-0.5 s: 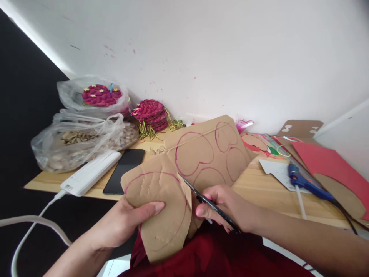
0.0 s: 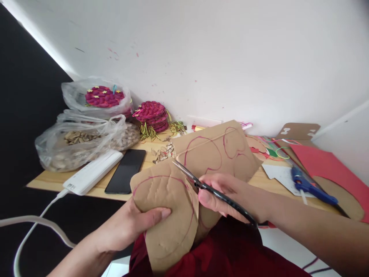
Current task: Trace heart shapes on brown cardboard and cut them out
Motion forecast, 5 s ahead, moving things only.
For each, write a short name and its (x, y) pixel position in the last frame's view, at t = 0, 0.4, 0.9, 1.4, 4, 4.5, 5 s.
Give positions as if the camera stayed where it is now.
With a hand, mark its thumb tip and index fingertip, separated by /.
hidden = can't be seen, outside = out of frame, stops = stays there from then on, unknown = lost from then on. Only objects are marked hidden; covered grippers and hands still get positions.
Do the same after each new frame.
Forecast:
black scissors: (206, 188) (218, 202) (205, 196) (202, 191) hidden (263, 191) (257, 190)
brown cardboard sheet with traced hearts: (212, 162) (210, 167) (213, 160) (220, 157) (214, 175) stops
small cardboard piece with one heart: (166, 212) (162, 213) (164, 216) (168, 215) (170, 137) stops
left hand: (171, 209)/(174, 193) (166, 206)/(170, 186) (167, 213)/(175, 199) (170, 216)/(177, 203) unknown
right hand: (196, 208)/(213, 206) (211, 216)/(229, 223) (192, 208)/(211, 215) (189, 201)/(208, 212) unknown

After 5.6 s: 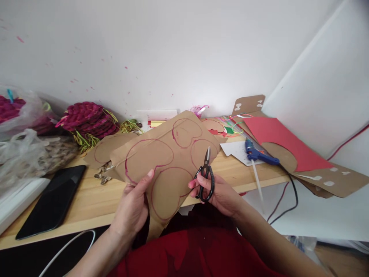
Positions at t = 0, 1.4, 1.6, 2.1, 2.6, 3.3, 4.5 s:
black scissors: (206, 175) (179, 153) (181, 153) (182, 153) (178, 152) (187, 148) hidden
brown cardboard sheet with traced hearts: (167, 163) (150, 121) (151, 120) (154, 123) (152, 122) (162, 129) hidden
left hand: (156, 171)/(153, 167) (125, 122)/(123, 121) (127, 122)/(123, 121) (134, 127)/(129, 126) (130, 125)/(126, 124) (143, 132)/(139, 130) (108, 101)/(87, 88)
right hand: (197, 174)/(196, 180) (163, 152)/(177, 158) (165, 155)/(181, 160) (169, 150)/(181, 161) (173, 144)/(175, 163) (173, 143)/(181, 159) unknown

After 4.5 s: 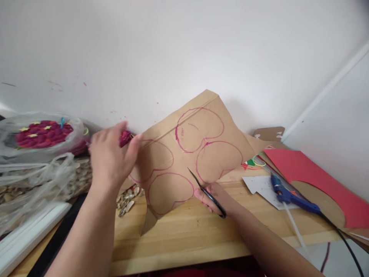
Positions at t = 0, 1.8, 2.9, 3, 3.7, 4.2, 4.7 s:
black scissors: hidden (204, 206) (215, 189) (223, 212) (222, 251) (227, 244) (215, 230)
brown cardboard sheet with traced hearts: hidden (166, 167) (154, 165) (159, 175) (176, 212) stops
left hand: (144, 136)/(128, 123) (151, 124)/(145, 137) (137, 140)/(136, 155) (140, 148)/(142, 161) (171, 189)/(170, 192) (174, 188)/(176, 193) (179, 191)/(179, 200)

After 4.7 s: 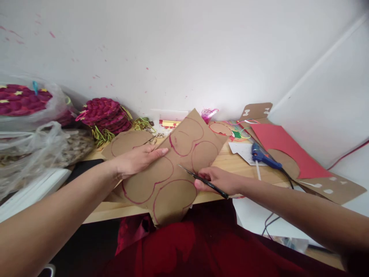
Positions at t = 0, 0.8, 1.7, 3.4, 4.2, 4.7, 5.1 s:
black scissors: (203, 181) (203, 185) (201, 177) (196, 174) (203, 179) (195, 169) (200, 171)
brown cardboard sheet with traced hearts: (173, 169) (174, 172) (175, 175) hidden (172, 181) (171, 184) (171, 187)
left hand: (174, 151)/(173, 161) (175, 152)/(177, 160) (177, 149)/(181, 163) unknown
right hand: (190, 190)/(207, 185) (189, 192)/(209, 193) (185, 179)/(202, 188) (182, 181)/(199, 183) (190, 173)/(200, 190) (178, 166)/(198, 180) (186, 157)/(200, 182)

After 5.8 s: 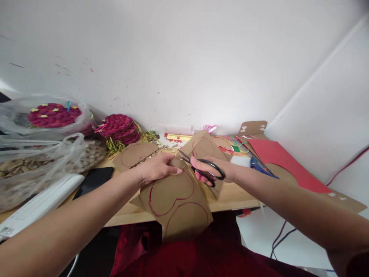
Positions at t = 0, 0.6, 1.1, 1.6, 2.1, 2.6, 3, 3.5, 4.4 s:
black scissors: (201, 166) (199, 166) (197, 168) (223, 166) (233, 165) (241, 160) (227, 154) (214, 141) (209, 146)
brown cardboard sheet with traced hearts: (176, 200) (174, 198) (173, 196) (181, 162) (192, 162) (198, 152) (188, 148) (176, 140) (175, 149)
left hand: (188, 173)/(186, 169) (186, 170)/(184, 168) (182, 170)/(181, 168) (167, 137)/(162, 137) (169, 139)/(171, 143) (170, 131)/(180, 139) (155, 128)/(170, 134) (133, 129)/(158, 130) (165, 144)/(166, 140)
right hand: (185, 160)/(199, 180) (185, 160)/(198, 178) (182, 167)/(195, 176) (222, 162)/(216, 174) (221, 166)/(224, 168) (227, 159)/(231, 163) (213, 153)/(217, 156) (202, 143)/(207, 146) (197, 150)/(203, 151)

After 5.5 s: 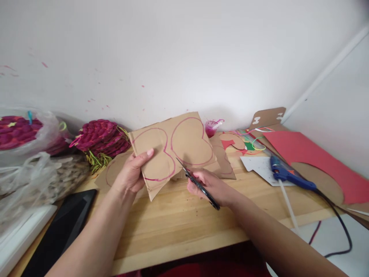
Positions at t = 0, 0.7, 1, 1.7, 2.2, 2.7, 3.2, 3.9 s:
brown cardboard sheet with traced hearts: (172, 150) (171, 151) (178, 156) (177, 156) (177, 155) (177, 156) (178, 158) (180, 160)
left hand: (156, 150)/(155, 146) (157, 154)/(156, 146) (167, 160)/(166, 155) (167, 160)/(167, 156) (166, 159)/(166, 155) (165, 160)/(165, 156) (169, 162)/(169, 160) (169, 163)/(168, 160)
right hand: (183, 189)/(195, 188) (183, 191)/(195, 190) (184, 188)/(199, 193) (183, 182)/(196, 194) (183, 187)/(193, 194) (187, 182)/(195, 196) (182, 186)/(193, 195) (182, 187)/(193, 196)

